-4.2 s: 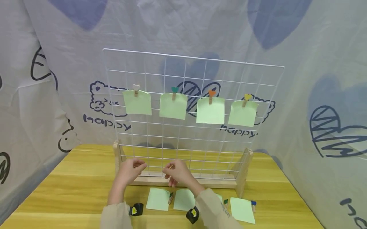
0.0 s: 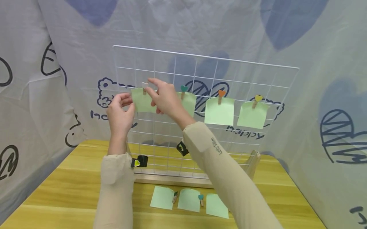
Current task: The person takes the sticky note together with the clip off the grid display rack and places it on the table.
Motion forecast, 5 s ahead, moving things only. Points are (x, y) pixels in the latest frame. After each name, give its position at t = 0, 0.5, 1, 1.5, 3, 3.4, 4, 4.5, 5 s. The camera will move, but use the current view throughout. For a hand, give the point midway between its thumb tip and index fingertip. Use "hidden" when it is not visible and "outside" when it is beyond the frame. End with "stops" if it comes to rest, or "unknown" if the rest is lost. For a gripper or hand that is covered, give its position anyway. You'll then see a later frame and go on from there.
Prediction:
light green sticky note: (143, 101) (143, 101) (143, 101) (142, 101) (146, 104) (147, 106) (148, 111) (148, 117) (151, 125)
wooden clip with white heart: (145, 88) (145, 88) (145, 88) (145, 88) (154, 89) (159, 96) (159, 107) (159, 115) (161, 123)
left hand: (133, 99) (133, 100) (134, 100) (134, 100) (135, 104) (135, 105) (137, 110) (138, 117) (140, 124)
right hand: (147, 85) (146, 86) (146, 86) (147, 88) (157, 89) (161, 96) (162, 104) (162, 112) (164, 121)

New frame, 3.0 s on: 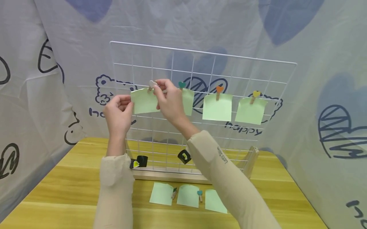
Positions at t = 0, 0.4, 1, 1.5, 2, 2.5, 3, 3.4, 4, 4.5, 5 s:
light green sticky note: (144, 101) (145, 104) (147, 109) (147, 115) (149, 122) (148, 131) (145, 140) (142, 150) (135, 163) (132, 175) (127, 186)
wooden clip with white heart: (151, 86) (156, 93) (157, 104) (158, 112) (159, 120) (160, 129) (160, 136) (159, 142) (159, 152) (158, 162) (157, 172)
left hand: (133, 101) (133, 102) (135, 107) (136, 114) (139, 121) (136, 129) (134, 138) (134, 147) (127, 158) (124, 169) (120, 179)
right hand: (155, 86) (159, 93) (160, 101) (160, 109) (162, 118) (162, 126) (163, 133) (162, 139) (161, 147) (160, 156) (160, 166)

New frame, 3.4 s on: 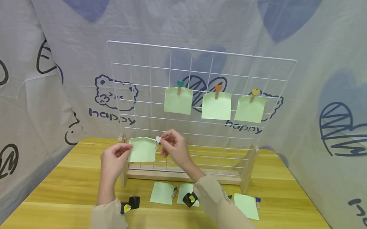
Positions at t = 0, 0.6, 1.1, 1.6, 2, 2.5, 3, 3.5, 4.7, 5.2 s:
light green sticky note: (142, 149) (135, 164) (133, 177) (129, 189) (125, 196) (124, 206) (123, 213) stops
wooden clip with white heart: (158, 142) (158, 151) (158, 161) (157, 171) (156, 181) (150, 201) (146, 211) (144, 215) stops
left hand: (133, 147) (126, 158) (123, 169) (119, 179) (118, 186) (118, 194) (117, 200) (114, 206) (121, 184) (140, 174)
right hand: (161, 139) (161, 147) (160, 156) (159, 165) (157, 175) (152, 193) (148, 202) (146, 205) (149, 200) (154, 189)

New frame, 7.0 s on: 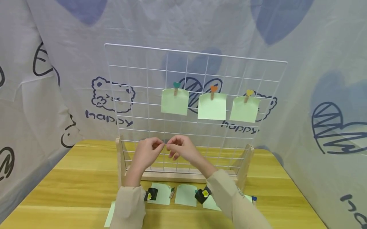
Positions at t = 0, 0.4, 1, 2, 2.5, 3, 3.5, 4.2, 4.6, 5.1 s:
left hand: (164, 143) (165, 137) (164, 129) (161, 112) (161, 103) (164, 101) (165, 102) stops
right hand: (167, 144) (167, 137) (166, 125) (169, 106) (174, 89) (175, 84) (175, 85) stops

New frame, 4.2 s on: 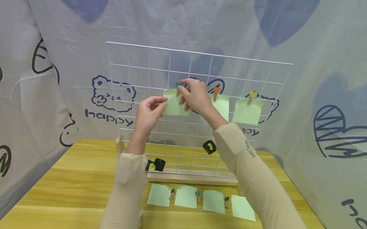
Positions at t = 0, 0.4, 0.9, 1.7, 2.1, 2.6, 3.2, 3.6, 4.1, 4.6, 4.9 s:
light green sticky note: (175, 103) (176, 103) (176, 103) (177, 104) (176, 105) (177, 108) (176, 115) (177, 121) (176, 129) (175, 139) (175, 145)
wooden clip with teal heart: (178, 88) (178, 89) (178, 90) (180, 85) (185, 84) (182, 92) (185, 104) (188, 112) (190, 123) (190, 134) (189, 142)
left hand: (166, 103) (168, 104) (168, 104) (167, 105) (167, 106) (166, 109) (165, 116) (166, 121) (165, 129) (164, 138) (164, 145)
right hand: (177, 86) (176, 86) (177, 88) (180, 83) (184, 81) (183, 90) (186, 101) (189, 108) (191, 120) (190, 131) (190, 138)

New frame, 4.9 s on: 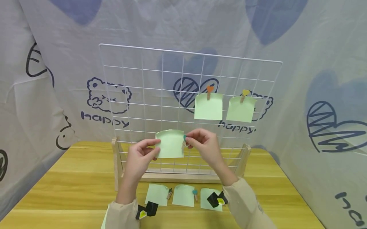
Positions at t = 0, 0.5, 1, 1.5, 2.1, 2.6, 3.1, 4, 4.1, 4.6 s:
light green sticky note: (170, 144) (168, 153) (169, 168) (166, 177) (164, 191) (161, 208) (159, 213) (161, 217) stops
wooden clip with teal heart: (185, 141) (187, 151) (187, 163) (186, 173) (183, 185) (182, 199) (181, 212) (178, 219) stops
left hand: (160, 144) (159, 152) (160, 165) (157, 173) (157, 184) (156, 197) (153, 204) (154, 211) (154, 211) (153, 215)
right hand: (185, 137) (187, 146) (187, 157) (185, 167) (182, 178) (181, 191) (180, 203) (177, 211) stops

